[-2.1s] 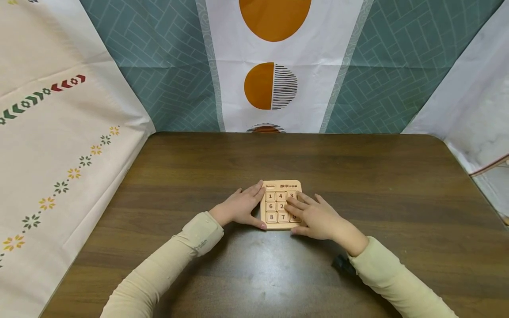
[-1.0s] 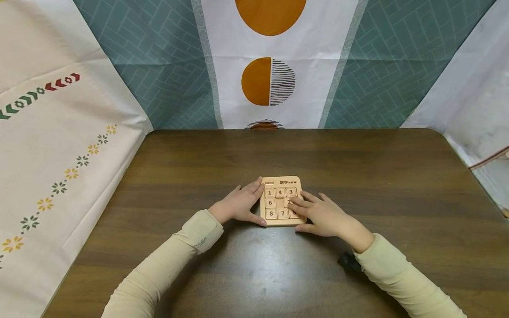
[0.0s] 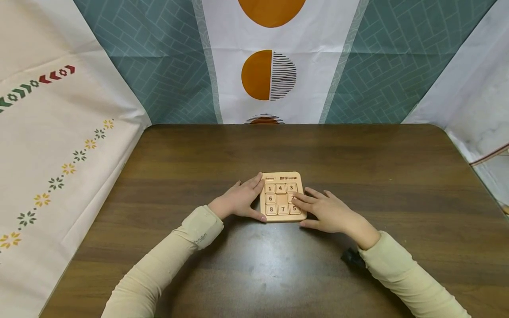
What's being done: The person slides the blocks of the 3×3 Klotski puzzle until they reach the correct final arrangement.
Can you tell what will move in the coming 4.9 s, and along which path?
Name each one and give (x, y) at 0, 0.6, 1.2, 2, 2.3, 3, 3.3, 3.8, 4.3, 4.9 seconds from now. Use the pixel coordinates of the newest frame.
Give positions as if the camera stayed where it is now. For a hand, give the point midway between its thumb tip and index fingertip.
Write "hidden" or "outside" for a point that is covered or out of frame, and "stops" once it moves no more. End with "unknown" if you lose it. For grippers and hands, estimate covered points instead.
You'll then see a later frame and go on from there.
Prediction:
wooden number 2 tile: (293, 199) hidden hidden hidden (292, 198) (292, 188) stops
wooden number 3 tile: (291, 188) (291, 188) (291, 188) (281, 188) stops
wooden number 4 tile: (281, 188) (281, 188) (281, 198) (281, 198) (281, 198) (281, 198) (281, 198) (281, 198) (281, 198) (290, 198)
right hand: (293, 213) (282, 202) (283, 212) (279, 202) (289, 208) (290, 202) (293, 213) (288, 223) (283, 217) (284, 212)

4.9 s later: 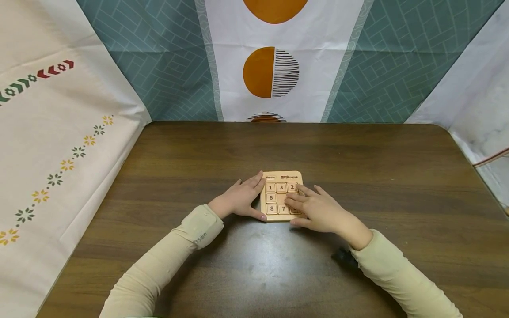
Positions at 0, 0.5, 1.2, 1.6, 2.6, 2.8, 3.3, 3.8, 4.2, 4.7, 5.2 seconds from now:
wooden number 2 tile: (292, 187) (292, 187) (292, 187) (289, 188) (281, 187) stops
wooden number 3 tile: (282, 187) (282, 187) (282, 197) (282, 197) (282, 197) (282, 197) (289, 198) (290, 198) (291, 198) (292, 198) hidden
wooden number 4 tile: (291, 198) hidden hidden hidden (292, 188) stops
right hand: (284, 212) (271, 212) (281, 211) (286, 200) (289, 199) (285, 201) (285, 209) (271, 211) (275, 210) (284, 209) (275, 212)

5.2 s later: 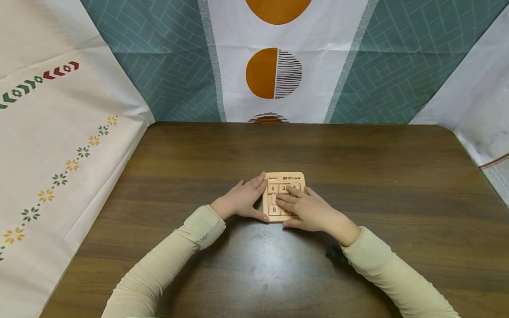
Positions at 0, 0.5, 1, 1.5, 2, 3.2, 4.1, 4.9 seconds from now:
wooden number 1 tile: (273, 188) (273, 189) (273, 194) (273, 199) stops
wooden number 2 tile: (284, 188) (284, 188) (284, 188) (283, 188) hidden (273, 189) stops
wooden number 4 tile: (294, 187) (294, 187) (294, 187) (294, 187) (294, 187) (294, 187) (295, 190) (296, 199)

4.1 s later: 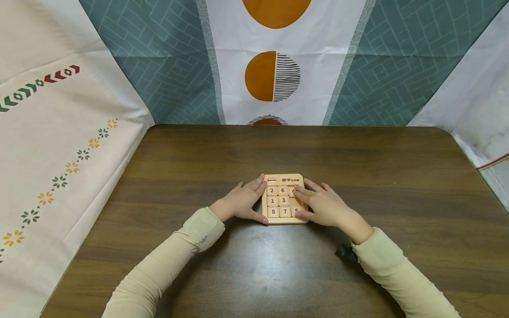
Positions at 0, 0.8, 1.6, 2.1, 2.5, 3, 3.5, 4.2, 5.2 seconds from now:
wooden number 3 tile: (284, 201) (284, 201) (284, 201) (284, 201) (283, 200) (282, 191) stops
wooden number 4 tile: (293, 192) (295, 200) (295, 201) (295, 201) (295, 201) (295, 201) (294, 200) (284, 200) (284, 200)
wooden number 6 tile: (283, 190) (283, 190) (292, 191) (294, 190) (293, 190) (293, 190) (293, 190) (293, 190) (294, 200)
right hand: (292, 203) (292, 210) (288, 203) (292, 206) (286, 214) (285, 204) (296, 213) (285, 212) (293, 214)

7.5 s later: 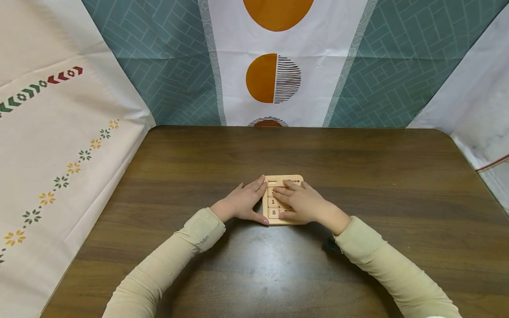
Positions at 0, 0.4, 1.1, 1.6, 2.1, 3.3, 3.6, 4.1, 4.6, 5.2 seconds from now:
wooden number 1 tile: (273, 201) (273, 201) (273, 202) (273, 195) stops
wooden number 4 tile: (284, 201) (284, 201) (284, 201) (284, 201) (284, 201) (284, 201) (280, 202) (273, 201) stops
right hand: (273, 205) (283, 205) (278, 216) (275, 211) (273, 203) (288, 214) (283, 216) (278, 216) unknown

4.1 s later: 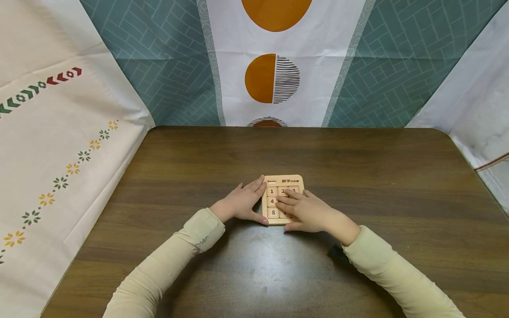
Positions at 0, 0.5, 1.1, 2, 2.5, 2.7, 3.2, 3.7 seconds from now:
wooden number 5 tile: (296, 212) (296, 212) (296, 211) (296, 211) (295, 201) stops
wooden number 7 tile: (285, 214) (285, 214) (285, 214) (285, 214) (285, 214) (285, 214) (286, 212) (295, 212)

